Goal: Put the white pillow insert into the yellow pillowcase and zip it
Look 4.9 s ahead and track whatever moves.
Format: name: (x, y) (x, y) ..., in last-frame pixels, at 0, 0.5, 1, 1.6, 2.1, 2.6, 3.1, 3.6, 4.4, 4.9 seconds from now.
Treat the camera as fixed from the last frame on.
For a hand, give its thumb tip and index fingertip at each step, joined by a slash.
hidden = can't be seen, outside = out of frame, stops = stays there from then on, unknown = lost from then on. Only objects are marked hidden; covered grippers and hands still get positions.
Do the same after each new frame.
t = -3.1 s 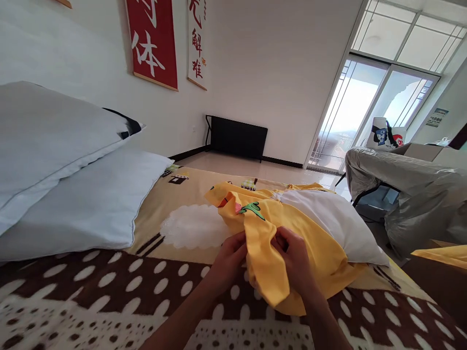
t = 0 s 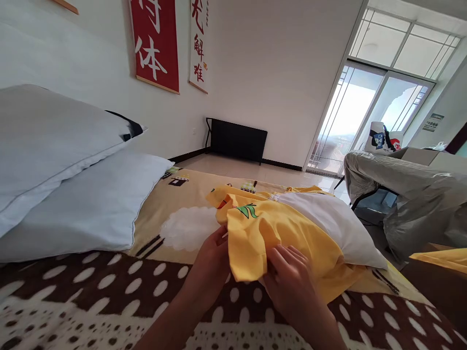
yellow pillowcase: (285, 236) (276, 241) (276, 237) (279, 233) (281, 237) (278, 240) (281, 235) (284, 233) (280, 233) (279, 233)
left hand: (248, 236)/(247, 226) (253, 244)/(246, 249) (261, 262)/(255, 258) (257, 251)/(260, 243) (262, 248)/(267, 243) (250, 234)/(254, 228) (259, 250)/(260, 243) (260, 248)/(258, 248) (260, 249)/(259, 241) (248, 237)/(249, 249)
right hand: (268, 263)/(268, 276) (277, 250)/(273, 255) (266, 254)/(271, 263) (270, 238)/(273, 245) (262, 254)/(269, 264) (277, 238)/(279, 248) (267, 252)/(264, 256) (264, 247)/(270, 255) (259, 245)/(264, 252) (259, 247)/(263, 254)

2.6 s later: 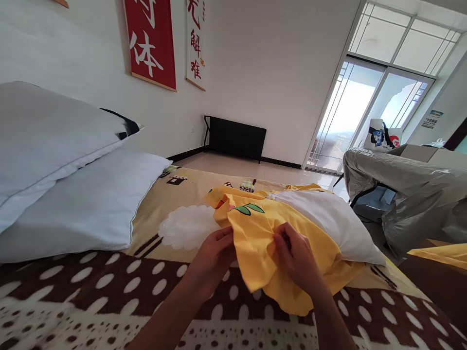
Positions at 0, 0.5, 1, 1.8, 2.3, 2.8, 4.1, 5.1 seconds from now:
yellow pillowcase: (276, 238) (279, 234) (282, 231) (278, 232) (277, 231) (280, 232) (292, 246) (287, 236)
left hand: (248, 233)/(252, 227) (257, 249)/(259, 242) (258, 247)/(256, 247) (258, 248)/(257, 240) (246, 236)/(247, 248) (251, 239)/(243, 243) (254, 247)/(255, 238) (254, 250)/(252, 244)
right hand: (276, 237)/(278, 247) (265, 251)/(262, 255) (262, 246)/(269, 254) (257, 244)/(262, 250) (257, 246)/(261, 253) (254, 247)/(260, 253) (263, 232)/(264, 238) (262, 243)/(267, 248)

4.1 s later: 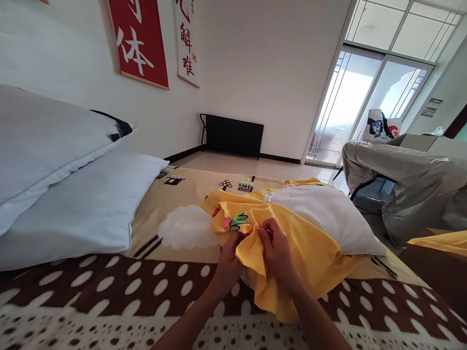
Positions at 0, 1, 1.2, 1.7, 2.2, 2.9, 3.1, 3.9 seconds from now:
yellow pillowcase: (290, 241) (286, 232) (290, 234) (289, 235) (290, 238) (291, 239) stops
left hand: (252, 244)/(253, 235) (253, 247)/(250, 241) (249, 241)/(248, 242) (249, 242)/(250, 240) (249, 245)/(247, 238) (250, 243)/(252, 247) (247, 244)/(252, 248) (242, 239)/(246, 248)
right hand: (261, 229)/(262, 235) (260, 240)/(266, 245) (261, 239)/(268, 241) (254, 243)/(256, 247) (255, 236)/(255, 239) stops

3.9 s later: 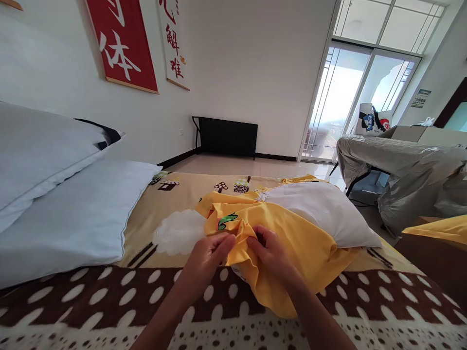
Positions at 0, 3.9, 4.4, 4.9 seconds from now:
yellow pillowcase: (286, 239) (171, 315) (178, 280) (178, 317)
white pillow insert: (323, 209) (297, 258) (297, 256) (304, 272)
right hand: (247, 238)/(248, 243) (240, 270)/(251, 267) outside/(245, 321) (259, 339)/(257, 328)

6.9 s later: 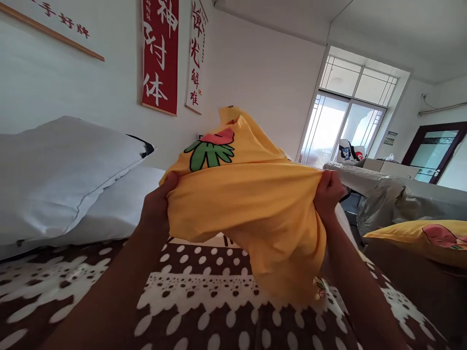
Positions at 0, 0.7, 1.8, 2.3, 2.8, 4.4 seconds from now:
yellow pillowcase: (248, 199) (256, 251) (241, 258) (238, 246) (236, 245) (241, 243)
white pillow insert: (321, 233) (338, 254) (313, 235) (313, 235) (313, 235) (319, 245)
left hand: (180, 173)/(192, 172) (216, 250)/(217, 254) (215, 267)/(215, 271) (216, 276)/(216, 277) (203, 247)/(209, 253) (198, 209)/(190, 218)
right hand: (326, 175)/(321, 185) (297, 233)/(297, 242) (223, 208)/(227, 201) (225, 186)/(227, 188) (232, 191)/(232, 189) (291, 233)/(286, 232)

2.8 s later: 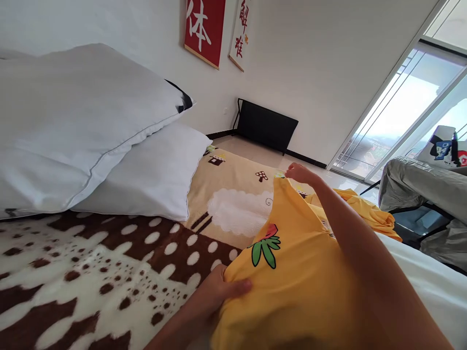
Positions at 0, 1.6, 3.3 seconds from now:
yellow pillowcase: (299, 277) (345, 324) (333, 306)
white pillow insert: (423, 282) (462, 333) (452, 327)
left hand: (256, 285)/(259, 283) (256, 216)/(238, 226) unknown
right hand: (285, 176)/(285, 173) outside/(453, 333) outside/(404, 325)

